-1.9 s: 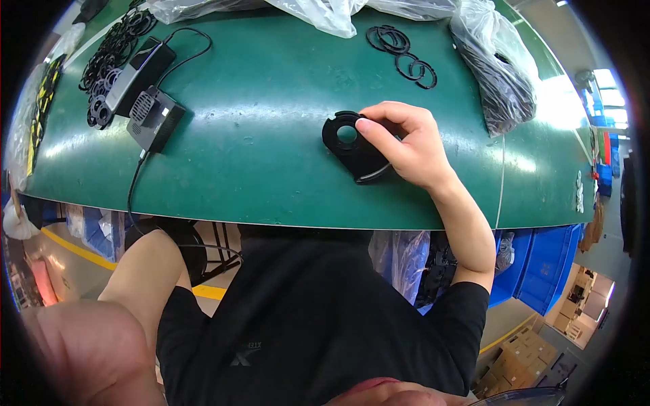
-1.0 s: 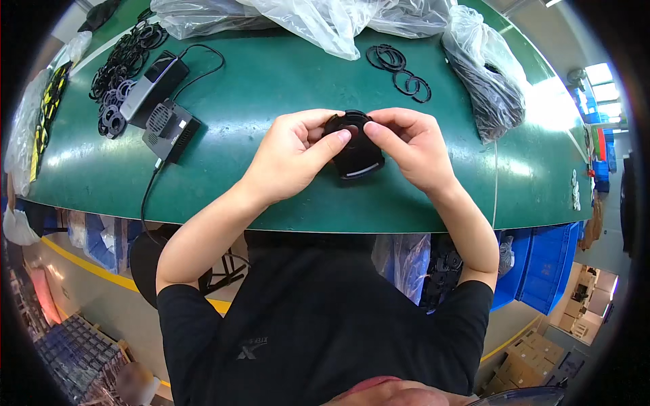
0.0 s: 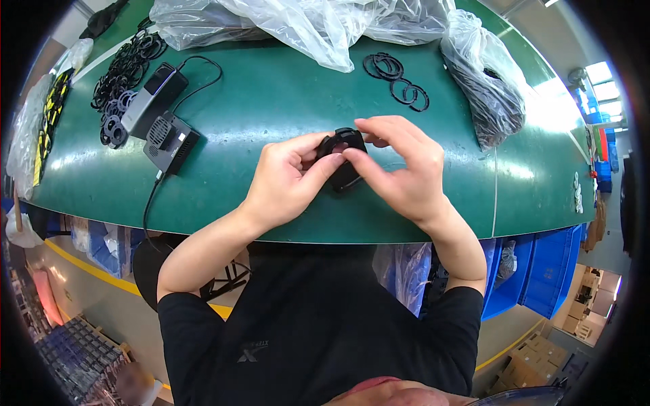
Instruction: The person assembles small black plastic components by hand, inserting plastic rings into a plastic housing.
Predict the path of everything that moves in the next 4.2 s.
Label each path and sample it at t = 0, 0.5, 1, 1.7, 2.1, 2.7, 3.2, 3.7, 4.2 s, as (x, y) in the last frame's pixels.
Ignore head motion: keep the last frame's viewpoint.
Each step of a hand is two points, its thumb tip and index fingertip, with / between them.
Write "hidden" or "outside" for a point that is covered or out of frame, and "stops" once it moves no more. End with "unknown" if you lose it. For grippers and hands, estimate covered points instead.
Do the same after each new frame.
black plastic housing: (343, 160) (355, 174) (352, 184) (352, 190) (354, 187) (350, 192) (352, 192) (354, 196) (359, 173)
left hand: (339, 159)/(342, 137) (342, 174)/(354, 149) (330, 164)/(341, 147) (329, 168)/(339, 160) (336, 168)/(342, 159) (332, 170)/(337, 165) (332, 166)/(339, 162) (332, 165)/(344, 164) (344, 176)/(353, 158)
right hand: (358, 148)/(363, 126) (363, 155)/(360, 144) (356, 171)/(356, 163) (352, 170)/(348, 163) (355, 168)/(352, 162) (350, 169)/(346, 165) (349, 168)/(346, 170) (349, 161)/(342, 168) (366, 142)/(359, 140)

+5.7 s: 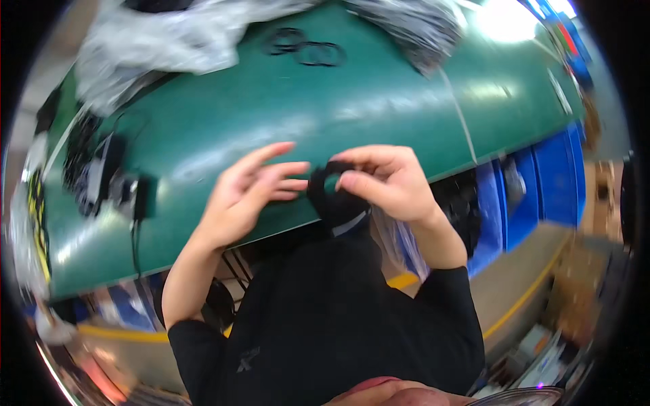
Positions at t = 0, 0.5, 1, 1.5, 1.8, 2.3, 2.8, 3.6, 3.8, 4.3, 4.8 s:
black plastic housing: (338, 198) (445, 209) hidden hidden hidden hidden hidden hidden hidden hidden hidden
black plastic housing: hidden hidden hidden hidden hidden hidden outside (246, 140) (258, 152) (267, 162) (270, 157)
left hand: (274, 168)/(289, 145) (261, 165)/(264, 138) (262, 159)/(262, 131) (278, 172)/(275, 135) (282, 168)/(276, 132) (289, 172)/(285, 140) (285, 169)/(280, 138) (226, 138)/(239, 119) (228, 139)/(238, 125) (244, 145)/(256, 136) (248, 147)/(260, 129)
right hand: (346, 179)/(334, 165) (455, 208)/(452, 206) (439, 190)/(437, 187) (436, 203)/(425, 189) outside (173, 7)/outside outside (284, 154)/(273, 122) outside (413, 3)/outside (405, 6)/(409, 1)

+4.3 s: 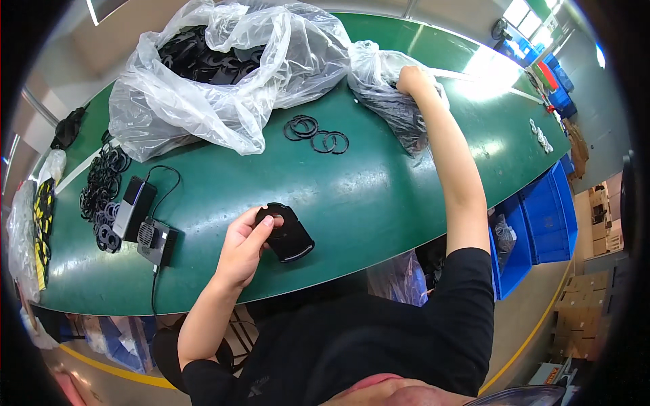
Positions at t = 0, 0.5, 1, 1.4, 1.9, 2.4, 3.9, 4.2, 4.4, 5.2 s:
black plastic housing: (286, 232) (289, 228) (292, 233) (293, 231) (299, 224) (292, 234) (293, 228) (294, 228) stops
flat black plastic ring: hidden hidden (403, 73) (405, 78) (290, 209) (287, 214) (286, 213) (287, 214) (287, 215) (292, 218)
black split ring: (336, 142) (336, 142) (336, 142) (336, 142) (336, 142) (336, 142) (336, 138) (327, 146) (325, 144) (329, 131)
black split ring: (323, 141) (323, 141) (323, 141) (323, 141) (323, 141) (323, 141) (343, 156) (333, 160) (324, 162) (317, 150)
left hand: (269, 217)/(278, 211) (272, 219)/(281, 205) (275, 224)/(281, 207) (276, 223)/(279, 204) (273, 211)/(287, 197) (283, 221)/(290, 203) (275, 217)/(279, 202) (276, 218)/(280, 203) (276, 219)/(279, 203) (281, 221)/(284, 206)
right hand: (405, 84)/(404, 79) (398, 89)/(402, 83) (403, 69)/(402, 58) (408, 77)/(411, 63) (315, 217)/(300, 207) (306, 232)/(297, 220) (348, 134)/(344, 132) (340, 134)/(334, 128) (339, 136)/(333, 131) (341, 134)/(337, 123)

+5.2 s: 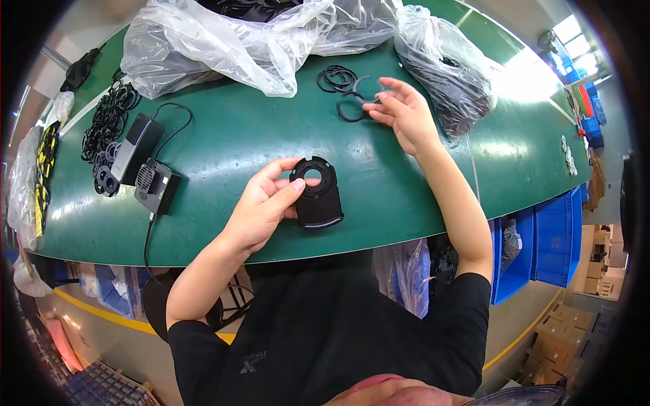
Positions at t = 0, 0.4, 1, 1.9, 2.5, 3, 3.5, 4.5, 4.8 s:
black plastic housing: (317, 193) (316, 195) (306, 180) (319, 188) (318, 192) (322, 203) (322, 213) (314, 185) (316, 187)
flat black plastic ring: (313, 178) (312, 179) (299, 163) (317, 171) (316, 175) hidden hidden hidden hidden
black split ring: (367, 89) (371, 96) (353, 158) (318, 171) (317, 176) (323, 185) (326, 196) (314, 171) (316, 176)
left hand: (301, 179)/(305, 163) (301, 180)/(306, 164) (287, 165)/(293, 152) (302, 179)/(316, 159) (309, 181)/(320, 163) (311, 191)/(322, 175) (311, 192)/(323, 187) (309, 190)/(311, 167) (309, 194)/(314, 174)
right hand: (379, 95)/(375, 83) (387, 97)/(381, 84) (363, 150)/(365, 139) (328, 189)/(321, 151) (326, 193)/(319, 157) (327, 176)/(322, 168) (321, 184)/(320, 182) (329, 187)/(331, 169) (330, 191)/(335, 171)

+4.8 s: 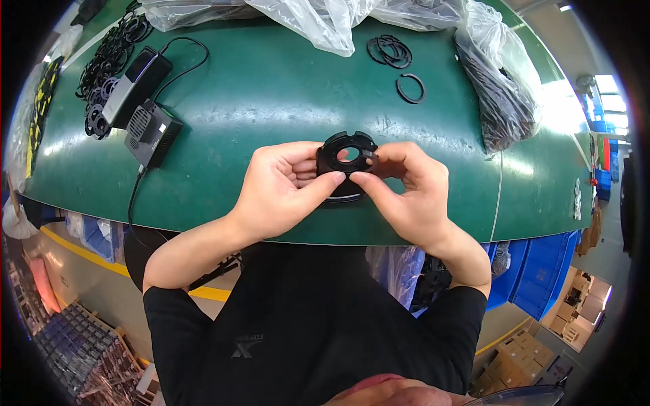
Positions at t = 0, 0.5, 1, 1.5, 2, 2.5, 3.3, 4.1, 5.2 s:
black plastic housing: (345, 168) (346, 173) (343, 194) (349, 200) (349, 196) (360, 185) (361, 175) (363, 195) (352, 206)
left hand: (337, 176)/(346, 152) (341, 177)/(346, 133) (345, 175)/(351, 160) (337, 170)/(350, 159) (335, 173)/(346, 161) (342, 172)/(354, 149) (346, 187)/(355, 160) (345, 183)/(356, 157) (336, 176)/(345, 167)
right hand: (360, 176)/(372, 156) (369, 161)/(366, 135) (361, 180)/(356, 164) (356, 175)/(349, 165) (354, 173)/(352, 163) (368, 156)/(360, 149) (370, 171)/(382, 141) (376, 179)/(369, 169) (356, 177)/(351, 175)

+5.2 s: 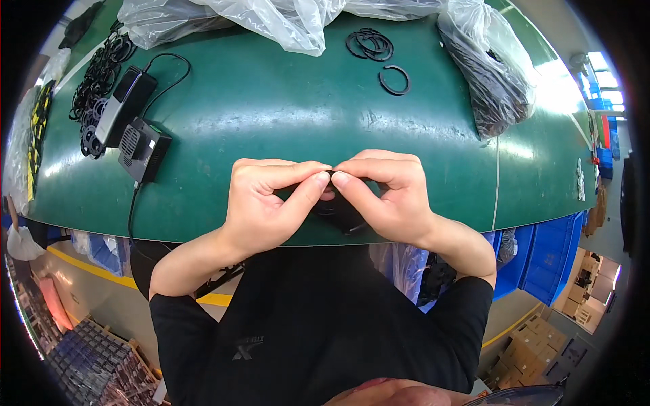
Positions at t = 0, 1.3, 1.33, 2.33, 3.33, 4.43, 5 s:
black plastic housing: (339, 206) (347, 172) (347, 173) hidden hidden hidden hidden
black plastic housing: hidden hidden hidden hidden hidden (304, 51) (309, 160)
left hand: (321, 177)/(330, 167) (323, 166)/(338, 148) (321, 164)/(338, 149) (299, 153)/(306, 117) (332, 192)/(347, 165) (297, 160)/(279, 106) (302, 140)/(300, 119)
right hand: (341, 176)/(336, 174) (347, 170)/(341, 147) (351, 168)/(343, 145) (448, 277)/(452, 278) outside (343, 58)/(346, 28) (495, 40)/(494, 36)

